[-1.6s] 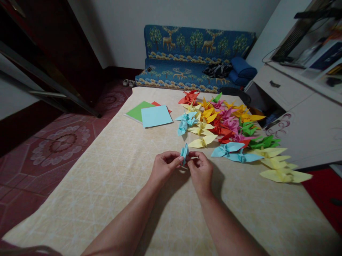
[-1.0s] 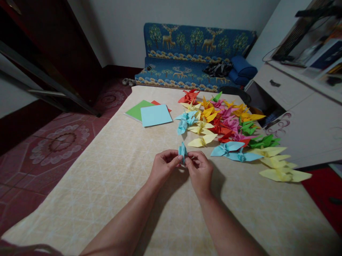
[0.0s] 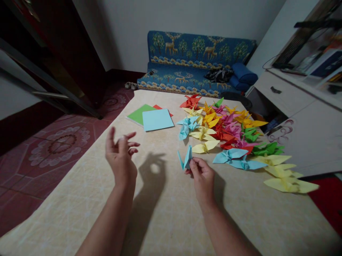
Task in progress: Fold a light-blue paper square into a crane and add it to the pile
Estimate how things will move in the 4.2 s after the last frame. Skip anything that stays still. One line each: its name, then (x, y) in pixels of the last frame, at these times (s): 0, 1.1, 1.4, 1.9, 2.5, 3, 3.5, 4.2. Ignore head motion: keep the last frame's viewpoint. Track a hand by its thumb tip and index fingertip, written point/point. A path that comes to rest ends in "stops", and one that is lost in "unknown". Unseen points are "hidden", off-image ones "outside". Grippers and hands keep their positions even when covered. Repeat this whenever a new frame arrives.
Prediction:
left hand: (130, 136)/(119, 128) (183, 161)/(182, 161) (184, 162)/(183, 161) (184, 162)/(180, 162) (182, 166)/(184, 164) stops
right hand: (190, 159)/(188, 161) (183, 164)/(182, 161) (185, 163)/(184, 162) (187, 163)/(184, 162) stops

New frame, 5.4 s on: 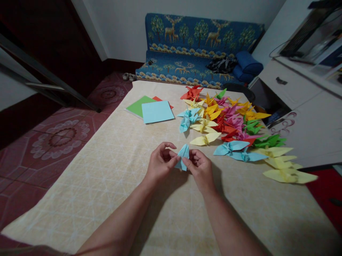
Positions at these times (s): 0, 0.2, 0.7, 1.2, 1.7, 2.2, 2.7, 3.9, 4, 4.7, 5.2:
light-blue folded paper crane: (183, 156) (186, 161) (190, 162) (184, 151) (182, 156) (182, 153) (184, 155) (185, 154) (185, 154) (182, 155) (182, 154)
left hand: (184, 157)/(175, 150) (186, 160)/(179, 152) (191, 166)/(186, 174) (186, 157)/(182, 165) (185, 154)/(179, 161) (189, 159)/(186, 160) (190, 162)/(187, 162) (190, 161)/(189, 163) (189, 161)/(189, 162) (180, 155)/(183, 162) (184, 156)/(186, 159)
right hand: (183, 157)/(185, 157) (185, 156)/(188, 160) (192, 155)/(195, 162) (186, 155)/(188, 162) (184, 158)/(188, 166) (186, 154)/(187, 163) (188, 155)/(191, 154) (187, 157)/(189, 155) (186, 158)/(187, 155) (188, 159)/(183, 159) (187, 160)/(182, 162)

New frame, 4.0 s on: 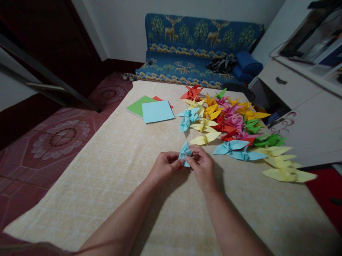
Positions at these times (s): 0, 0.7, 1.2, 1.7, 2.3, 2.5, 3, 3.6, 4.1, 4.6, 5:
left hand: (189, 160)/(189, 162) (180, 154)/(183, 162) (184, 155)/(186, 159) (184, 156)/(186, 160) (184, 158)/(188, 158) (183, 158)/(187, 158) (187, 160)/(188, 157) (188, 163)/(188, 155) (189, 168)/(191, 161) (191, 165)/(189, 156) (189, 158)/(186, 158)
right hand: (187, 157)/(187, 155) (188, 158)/(183, 158) (187, 160)/(182, 161) (188, 162)/(184, 164) (187, 154)/(186, 153) (186, 154)/(186, 153) (186, 154)/(187, 157) (186, 154)/(186, 156) (188, 153)/(188, 160) stops

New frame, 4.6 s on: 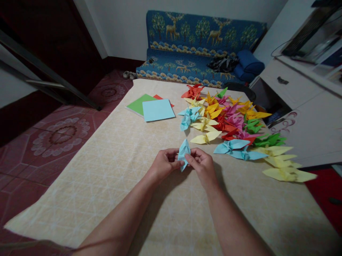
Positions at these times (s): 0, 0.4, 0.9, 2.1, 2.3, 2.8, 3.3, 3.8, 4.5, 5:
left hand: (191, 164)/(189, 155) (190, 157)/(186, 156) (187, 152)/(185, 156) (187, 153)/(190, 162) (190, 157)/(188, 166) (188, 156)/(189, 163) (185, 155)/(187, 161) (184, 153)/(187, 159) (183, 151)/(187, 157) (184, 152)/(187, 156)
right hand: (185, 154)/(187, 158) (186, 154)/(187, 158) (186, 152)/(189, 158) (190, 155)/(190, 155) (189, 153)/(189, 149) (190, 154)/(190, 148) (191, 155)/(183, 155) (190, 156)/(181, 155) (190, 151)/(188, 149) (187, 154)/(187, 151)

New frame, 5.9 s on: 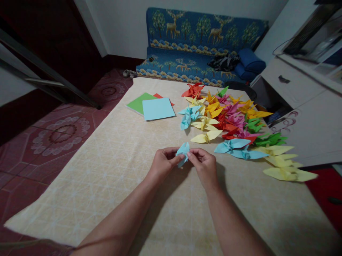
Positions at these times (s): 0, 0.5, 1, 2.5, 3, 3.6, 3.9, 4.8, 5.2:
left hand: (189, 155)/(187, 151) (187, 154)/(186, 151) (186, 152)/(185, 155) (191, 164)/(187, 161) (189, 160)/(179, 168) (190, 156)/(184, 164) (189, 154)/(185, 163) (185, 153)/(184, 156) (185, 153)/(184, 151)

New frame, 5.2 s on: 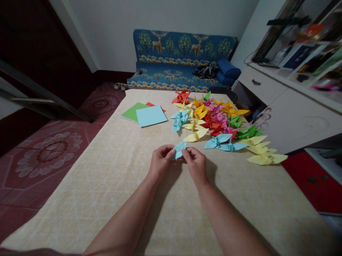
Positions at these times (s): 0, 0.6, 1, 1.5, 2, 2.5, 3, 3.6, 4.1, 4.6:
left hand: (178, 150)/(178, 149) (179, 150)/(177, 152) (178, 149)/(176, 150) (179, 149)/(177, 150) (178, 150)/(177, 150) (180, 150)/(178, 150) (181, 153)/(174, 152) (181, 154)/(174, 152) (182, 152)/(179, 154) (182, 154)/(181, 157)
right hand: (183, 150)/(182, 154) (185, 149)/(187, 149) (187, 150)/(185, 149) (190, 146)/(186, 148) (186, 149)/(185, 151) (187, 149)/(187, 152) (184, 150)/(186, 150) (187, 148)/(189, 149) (183, 151)/(184, 150) (184, 151)/(180, 146)

